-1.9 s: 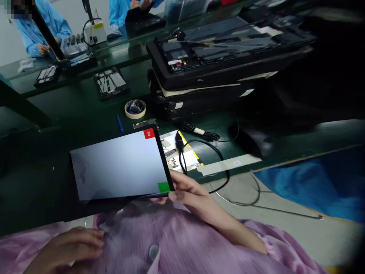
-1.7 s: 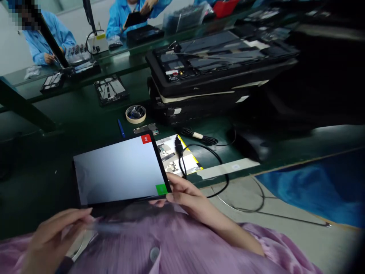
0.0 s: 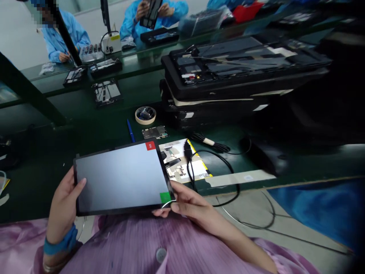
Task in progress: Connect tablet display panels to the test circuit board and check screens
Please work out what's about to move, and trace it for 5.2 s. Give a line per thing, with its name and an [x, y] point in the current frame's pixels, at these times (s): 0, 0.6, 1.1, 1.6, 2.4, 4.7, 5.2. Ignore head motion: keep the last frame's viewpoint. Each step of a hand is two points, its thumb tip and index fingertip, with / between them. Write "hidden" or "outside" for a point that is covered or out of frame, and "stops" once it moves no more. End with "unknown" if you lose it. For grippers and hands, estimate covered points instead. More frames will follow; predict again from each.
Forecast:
tablet display panel: [123, 177] [118, 176] [119, 177] [119, 176] [114, 178] stops
looped black USB cable: [221, 158] [221, 158] [221, 158] [221, 158] [218, 163] [204, 168] [218, 156]
short black USB adapter cable: [188, 153] [188, 153] [188, 153] [188, 153] [188, 153] [196, 162] [189, 161]
left hand: [86, 174]/[76, 161] [78, 172]/[77, 162] [80, 172]/[78, 161] [80, 173]/[78, 162] [81, 171]/[75, 161] [81, 170]/[71, 160] unknown
right hand: [168, 203]/[151, 182] [132, 201]/[125, 202] [169, 214]/[156, 200] [138, 213]/[127, 211] [209, 202]/[197, 195] [214, 178]/[210, 149] [177, 193]/[166, 199]

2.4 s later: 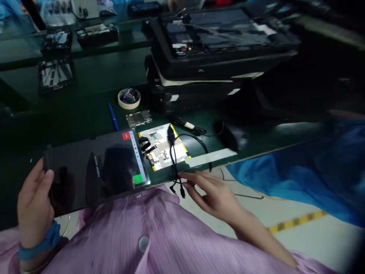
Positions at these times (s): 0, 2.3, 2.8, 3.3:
looped black USB cable: [194, 145] [183, 150] [196, 138] [196, 138]
short black USB adapter cable: [171, 138] [181, 145] [174, 144] [173, 142]
right hand: [189, 181]/[179, 176] [198, 160]/[197, 130] [164, 179]/[153, 186] [156, 164]/[150, 164]

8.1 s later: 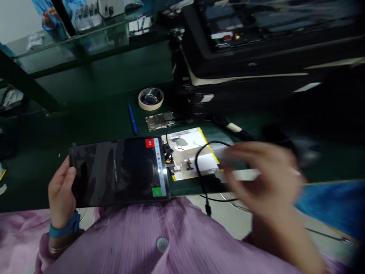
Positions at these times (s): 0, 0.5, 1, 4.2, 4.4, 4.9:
right hand: [224, 162]/[220, 153] [176, 174]/[178, 175] [166, 188]/[164, 191] [173, 168]/[166, 162] stops

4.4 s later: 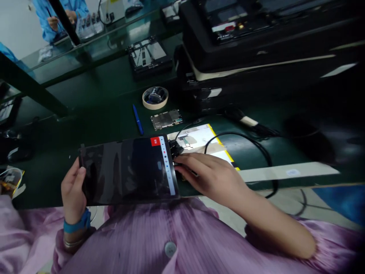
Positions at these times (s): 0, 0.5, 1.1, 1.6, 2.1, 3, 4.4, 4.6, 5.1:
tablet display panel: [129, 170] [128, 170] [128, 170] [124, 172] [129, 175] [120, 175] [131, 179] [124, 177] [112, 181]
looped black USB cable: [245, 139] [245, 139] [245, 139] [228, 137] [247, 141] stops
left hand: [83, 165]/[79, 155] [83, 165]/[79, 156] [83, 165]/[79, 156] [84, 165]/[79, 156] [89, 169]/[85, 155] [103, 177]/[87, 149] [166, 146]/[166, 130] [134, 159]/[126, 145] [118, 154]/[116, 152]
right hand: [177, 165]/[174, 164] [176, 164]/[173, 163] [183, 167]/[182, 174] [193, 153]/[199, 158] [188, 147]/[180, 137] [190, 158]/[180, 151] [174, 148]/[172, 145] [173, 147]/[168, 144] [175, 120]/[164, 113]

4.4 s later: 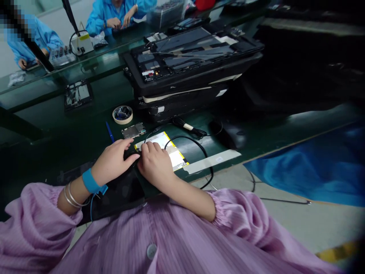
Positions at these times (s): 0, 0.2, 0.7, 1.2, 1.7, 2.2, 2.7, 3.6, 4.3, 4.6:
tablet display panel: [108, 190] [105, 190] [97, 188] [90, 198] [92, 196] [92, 191] [98, 187] [102, 187] [102, 188] [97, 189]
blue pry tool: [110, 132] [110, 132] [110, 132] [110, 132] [110, 132] [110, 132] [100, 115] [157, 194] [152, 193] [150, 190]
left hand: [134, 155]/[133, 142] [111, 171]/[103, 159] [90, 168]/[90, 167] [73, 209]/[89, 190] [93, 160]/[97, 157] [57, 204]/[67, 182] [131, 208]/[126, 183] [120, 215]/[99, 178] [79, 213]/[54, 199] [42, 221]/[39, 207]
right hand: [143, 156]/[141, 153] [142, 155]/[139, 153] [138, 133]/[130, 129] [110, 133]/[110, 126] [141, 168]/[135, 154] [127, 131]/[122, 129] [104, 119]/[95, 120] [133, 190]/[135, 189] [133, 182]/[131, 168] [133, 181]/[129, 165]

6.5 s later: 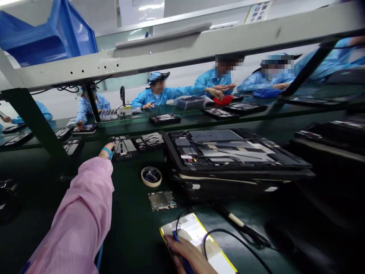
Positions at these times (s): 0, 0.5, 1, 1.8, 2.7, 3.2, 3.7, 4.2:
tablet display panel: [123, 146] [108, 139] [98, 194] [117, 250] [98, 246] [97, 264] [103, 256] [109, 269]
blue pry tool: hidden outside [166, 188] [177, 199] stops
left hand: [117, 137]/[115, 139] [100, 135]/[100, 137] [62, 208]/[62, 200] [73, 273]/[70, 242] outside/[44, 264] [74, 253]/[87, 226] [58, 228]/[58, 231] [70, 253]/[64, 251]

